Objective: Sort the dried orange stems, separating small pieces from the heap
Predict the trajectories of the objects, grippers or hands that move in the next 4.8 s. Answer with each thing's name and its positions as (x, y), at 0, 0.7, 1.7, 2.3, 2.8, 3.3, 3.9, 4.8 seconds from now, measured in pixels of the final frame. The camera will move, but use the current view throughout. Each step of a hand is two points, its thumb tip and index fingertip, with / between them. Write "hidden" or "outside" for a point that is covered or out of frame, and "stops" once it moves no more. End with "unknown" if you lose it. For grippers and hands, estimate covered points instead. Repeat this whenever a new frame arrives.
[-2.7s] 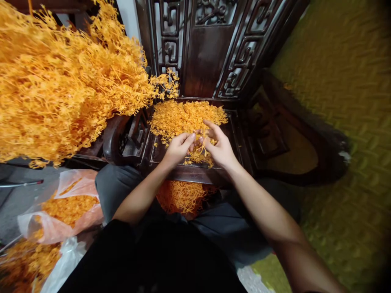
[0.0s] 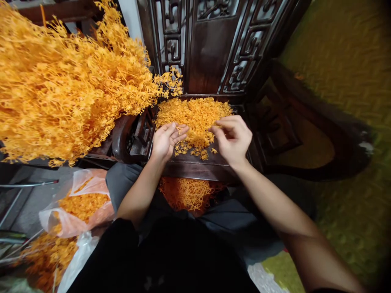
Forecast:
branched dried orange stem: (186, 143) (187, 144) (181, 150) (194, 141) (195, 159) (192, 156) (196, 159) (188, 151)
left hand: (176, 122)/(176, 126) (183, 128)/(182, 124) (171, 137)/(176, 140) (202, 149)/(199, 143) (197, 145)/(195, 149) (196, 138)/(190, 149) (197, 147)/(191, 156) (191, 137)/(182, 136)
right hand: (211, 130)/(212, 128) (208, 125)/(210, 118) (189, 151)/(186, 153) (203, 150)/(199, 150) (201, 144)/(196, 143) (205, 144)/(197, 126) (199, 144)/(198, 142) (213, 123)/(213, 117)

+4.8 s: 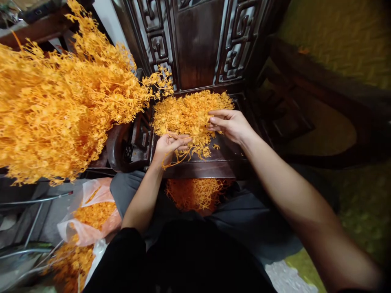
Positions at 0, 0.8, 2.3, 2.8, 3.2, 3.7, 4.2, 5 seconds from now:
branched dried orange stem: (186, 154) (192, 159) (185, 163) (191, 163) (184, 166) (172, 161) (177, 171) (181, 171)
left hand: (187, 139)/(178, 138) (199, 142)/(195, 150) (190, 142)/(182, 152) (199, 143)/(183, 144) (193, 148)/(178, 145) (181, 147)/(166, 144) (191, 158)/(177, 152) (197, 165)/(182, 155)
right hand: (209, 121)/(209, 113) (199, 129)/(195, 128) (215, 116)/(216, 116) (190, 136)/(190, 135) (207, 114)/(210, 119) (208, 127)/(212, 132) (214, 107)/(215, 117) (215, 103)/(214, 110)

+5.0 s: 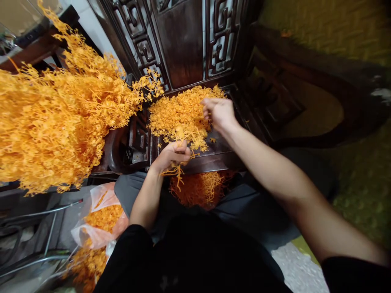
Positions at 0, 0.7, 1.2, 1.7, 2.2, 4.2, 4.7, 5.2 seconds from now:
branched dried orange stem: (176, 167) (169, 164) (172, 164) (174, 167) (180, 166) (193, 190) hidden hidden
left hand: (191, 160)/(177, 152) (182, 152)/(168, 149) (184, 151)/(170, 149) (185, 149)/(168, 149) (193, 153)/(178, 152) (195, 174)/(198, 169) (216, 205)/(206, 193) (55, 185)/(66, 176)
right hand: (204, 98)/(203, 105) (203, 103)/(203, 110) (207, 103)/(205, 108) (206, 116)/(204, 119) (186, 121)/(180, 113) (186, 96)/(188, 91) (170, 103)/(166, 93) (14, 67)/(70, 80)

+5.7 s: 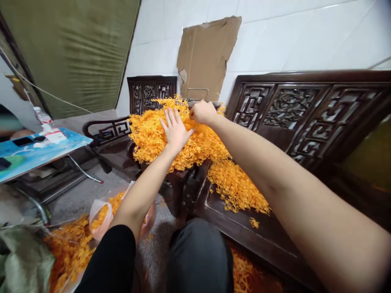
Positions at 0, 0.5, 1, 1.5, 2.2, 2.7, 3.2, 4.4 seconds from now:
dried orange flower sprig: (199, 112) (240, 135) (312, 174) (297, 217) (267, 175) (259, 187) (281, 202) (352, 273)
left hand: (193, 128)/(175, 110) (189, 132)/(172, 119) (274, 162)/(268, 145) (284, 194)/(302, 195) (267, 177)/(261, 175) unknown

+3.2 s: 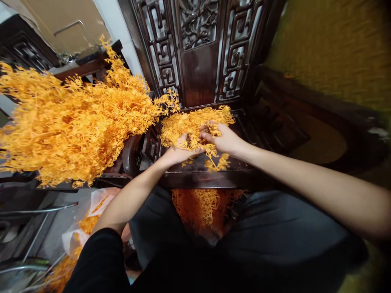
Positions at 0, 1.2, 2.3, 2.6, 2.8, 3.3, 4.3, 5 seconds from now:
dried orange flower sprig: (206, 146) (257, 179) (221, 152) (226, 148) (223, 146) (228, 148) (228, 142) (236, 150)
right hand: (199, 136)/(200, 133) (259, 159)/(253, 156) (235, 147)/(234, 148) (239, 141)/(242, 147) (234, 141)/(238, 147) (242, 136)/(243, 141) (240, 140)/(239, 144) (254, 142)/(250, 144)

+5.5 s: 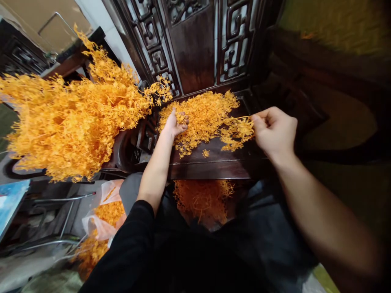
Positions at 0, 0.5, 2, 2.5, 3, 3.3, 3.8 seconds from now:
dried orange flower sprig: (236, 132) (229, 132) (267, 128) (232, 133) (232, 130) (227, 128) (238, 139)
left hand: (174, 103)/(183, 113) (191, 102)/(192, 105) (187, 120)/(188, 121) (235, 125)/(240, 120) (205, 117)/(207, 118) (215, 124)/(215, 126) (215, 118)/(218, 115)
right hand: (252, 118)/(253, 122) (242, 121)/(243, 124) (284, 104)/(284, 110) (245, 112)/(250, 120) (254, 111)/(257, 119) (246, 114)/(251, 120) (257, 115)/(267, 124)

